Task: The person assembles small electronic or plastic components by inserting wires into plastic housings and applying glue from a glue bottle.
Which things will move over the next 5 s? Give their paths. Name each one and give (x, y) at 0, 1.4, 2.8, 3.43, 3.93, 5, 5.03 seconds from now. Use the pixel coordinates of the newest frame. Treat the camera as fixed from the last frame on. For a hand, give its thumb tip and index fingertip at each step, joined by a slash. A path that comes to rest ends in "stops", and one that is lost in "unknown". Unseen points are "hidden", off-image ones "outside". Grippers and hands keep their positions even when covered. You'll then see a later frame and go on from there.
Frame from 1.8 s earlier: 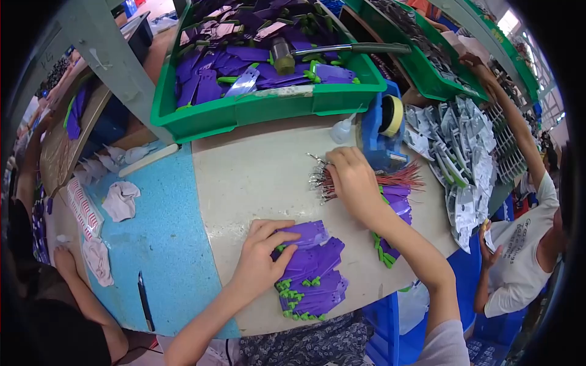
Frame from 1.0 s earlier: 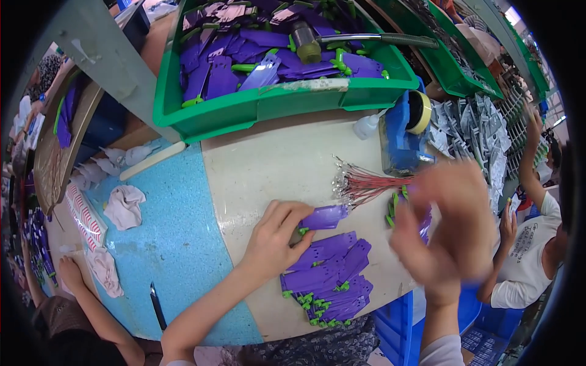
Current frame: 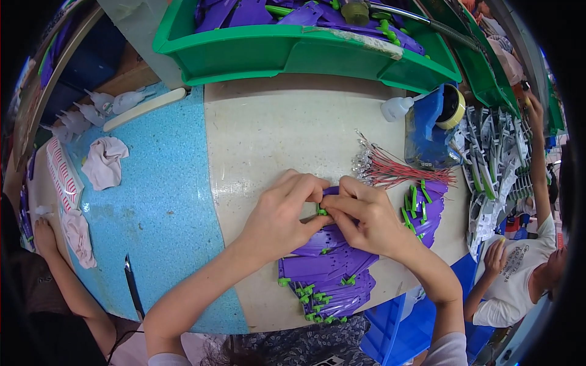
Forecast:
purple plastic housing with green clip: (331, 195) (338, 183) (317, 144) stops
purple plastic housing with green clip: hidden hidden (292, 229) (332, 185) stops
thin red wire with LED: hidden (342, 185) (327, 150) stops
thin red wire with LED: hidden hidden (374, 186) (421, 247) (336, 194) (333, 192) (332, 191)
left hand: (324, 218)/(321, 193) (316, 225)/(304, 209) (295, 216)/(306, 194) (318, 207)/(332, 181) (324, 206)/(329, 167) (326, 205)/(318, 180) (326, 205)/(318, 179)
right hand: (331, 213)/(323, 205) (413, 171)/(419, 160) (381, 196)/(379, 188) (425, 238)/(439, 230) (336, 198)/(334, 193) (332, 198)/(329, 191) (332, 198)/(328, 192)

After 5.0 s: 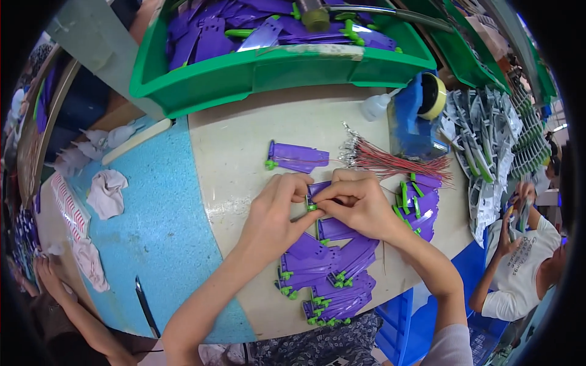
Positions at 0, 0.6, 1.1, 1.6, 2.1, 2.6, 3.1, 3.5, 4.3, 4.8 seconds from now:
purple plastic housing with green clip: (319, 192) (324, 186) (328, 182) (333, 181) (332, 185) (318, 194) (321, 164) stops
purple plastic housing with green clip: hidden hidden hidden hidden hidden (310, 247) (315, 243) (332, 200) stops
thin red wire with LED: (321, 199) (326, 189) (333, 184) (338, 181) (335, 184) (321, 193) (328, 165) stops
thin red wire with LED: hidden hidden hidden hidden hidden hidden (362, 182) (352, 206) (326, 207) (327, 212)
left hand: (318, 212)/(306, 189) (318, 217)/(307, 201) (321, 221)/(303, 210) (319, 220)/(299, 210) (326, 217)/(335, 168) (325, 215)/(319, 174) (281, 244)/(304, 230) (317, 219)/(318, 188) (326, 223)/(317, 205) (327, 226)/(315, 209)
right hand: (324, 205)/(319, 200) (336, 188)/(335, 183) (403, 154)/(405, 146) (427, 155)/(430, 168) (334, 211)/(321, 201) (329, 192)/(329, 190) (369, 189)/(367, 185) (361, 213)/(363, 205) (331, 210)/(324, 203) (334, 214)/(328, 210)

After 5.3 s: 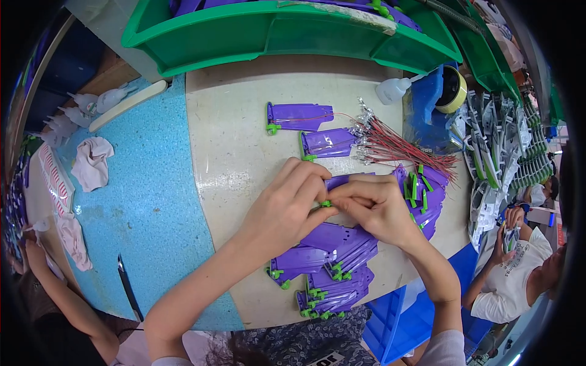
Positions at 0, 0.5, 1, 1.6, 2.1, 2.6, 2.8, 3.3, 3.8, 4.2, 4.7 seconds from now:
purple plastic housing with green clip: (343, 184) (337, 176) (345, 175) (348, 177) (337, 172) (332, 160) stops
purple plastic housing with green clip: hidden hidden hidden (329, 239) (329, 239) (334, 203) (326, 189) (334, 196) (335, 198) (347, 190) (344, 180)
thin red wire with LED: (336, 188) (340, 180) (351, 175) (356, 180) (351, 170) (340, 164) stops
thin red wire with LED: hidden hidden hidden hidden hidden (374, 128) (375, 207) (334, 203) (337, 207) (351, 187) (345, 184)
left hand: (329, 213)/(317, 197) (326, 211)/(311, 200) (324, 212)/(307, 200) (331, 209)/(344, 160) (322, 201)/(336, 179) (306, 223)/(320, 206) (309, 214)/(322, 189) (325, 219)/(328, 181) (331, 221)/(326, 197) (332, 218)/(321, 200) (331, 220)/(318, 207)
right hand: (337, 200)/(330, 196) (347, 180)/(350, 178) (455, 126)/(452, 140) (352, 208)/(336, 197) (394, 153)/(393, 141) (381, 102)/(389, 100) (386, 226)/(392, 212) (336, 209)/(332, 201) (337, 210)/(328, 205) (341, 214)/(333, 206) (346, 189)/(349, 190)

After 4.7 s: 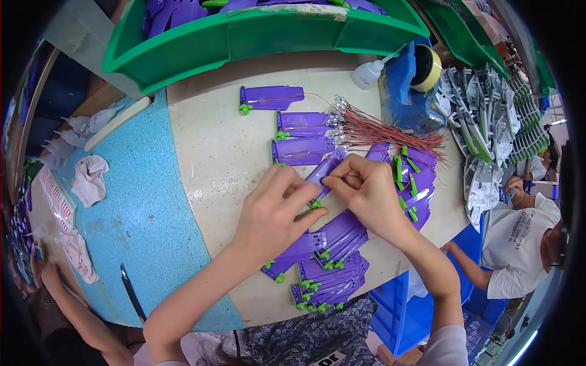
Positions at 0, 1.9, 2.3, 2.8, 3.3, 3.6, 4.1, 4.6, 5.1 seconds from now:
purple plastic housing with green clip: (324, 172) (324, 168) (315, 155) stops
purple plastic housing with green clip: (299, 249) (299, 249) (290, 225) (318, 187) (323, 186) (324, 184) (340, 176) stops
thin red wire with LED: (328, 176) (333, 170) (323, 157) stops
thin red wire with LED: hidden hidden (341, 143) (328, 192) (323, 195) (325, 193) (346, 175) (337, 174) (339, 176)
left hand: (318, 213)/(301, 201) (307, 207)/(320, 177) (280, 246)/(293, 230) (308, 215)/(309, 182) (318, 212)/(315, 179) (317, 213)/(315, 182) (324, 215)/(322, 201) (319, 213)/(320, 189) (325, 212)/(334, 169)
right hand: (329, 181)/(333, 181) (368, 166)/(368, 160) (350, 140)/(347, 134) (332, 198)/(334, 187) (331, 201)/(321, 191) (327, 202)/(317, 198) (360, 176)/(364, 165) (421, 131)/(418, 143) (334, 202)/(322, 191)

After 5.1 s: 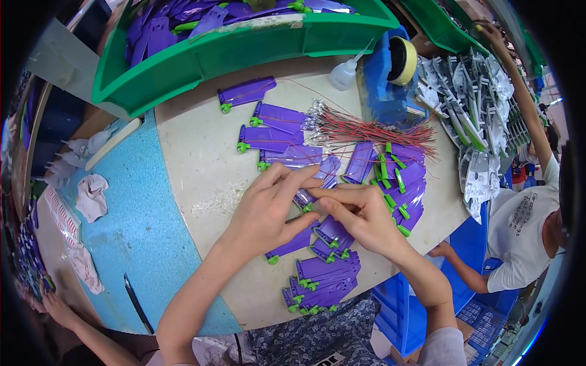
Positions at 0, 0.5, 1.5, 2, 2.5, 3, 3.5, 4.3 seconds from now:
purple plastic housing with green clip: (318, 181) (317, 177) (286, 158) stops
purple plastic housing with green clip: (292, 242) (292, 242) (303, 197) (307, 197) (309, 192) (308, 193) (311, 184) (315, 178)
thin red wire with LED: (323, 179) (331, 171) (293, 158) stops
thin red wire with LED: hidden hidden hidden (314, 206) (312, 202) (311, 202) (316, 187) (321, 174)
left hand: (313, 215)/(317, 172) (312, 214)/(317, 185) (300, 220)/(304, 198) (306, 217)/(299, 186) (310, 218)/(298, 201) (310, 217)/(297, 190) (307, 222)/(293, 203) (310, 218)/(305, 207)
right hand: (320, 205)/(309, 195) (346, 169)/(349, 151) (406, 189)/(416, 172) (321, 208)/(321, 201) (315, 206)/(308, 198) (315, 205)/(311, 202) (320, 190)/(325, 189) (413, 95)/(414, 108)

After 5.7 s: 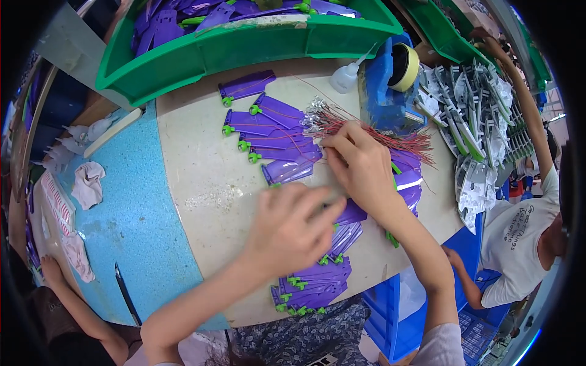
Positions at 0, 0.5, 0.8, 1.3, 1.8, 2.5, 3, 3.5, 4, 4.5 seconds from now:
purple plastic housing with green clip: (346, 212) (301, 200) (313, 202) (312, 196) (311, 189) (310, 191) (307, 186) (303, 188) (310, 187) (307, 192)
thin red wire with LED: (322, 144) (300, 197) (307, 205) (309, 205) (313, 194) (317, 189) (318, 184) stops
left hand: (318, 221)/(325, 200) (298, 219)/(295, 187) (300, 222)/(296, 189) (303, 222)/(294, 207) (300, 222)/(287, 205) (304, 227)/(286, 215) (301, 223)/(288, 212) (302, 218)/(303, 183) (303, 219)/(298, 205) (302, 216)/(311, 185)
right hand: (333, 154)/(330, 147) (309, 209)/(304, 204) (314, 212)/(314, 205) (312, 211)/(306, 204) (319, 198)/(317, 194) (335, 185)/(335, 183) (418, 106)/(417, 112) (395, 154)/(392, 165) (314, 212)/(305, 199) (329, 171)/(324, 164)

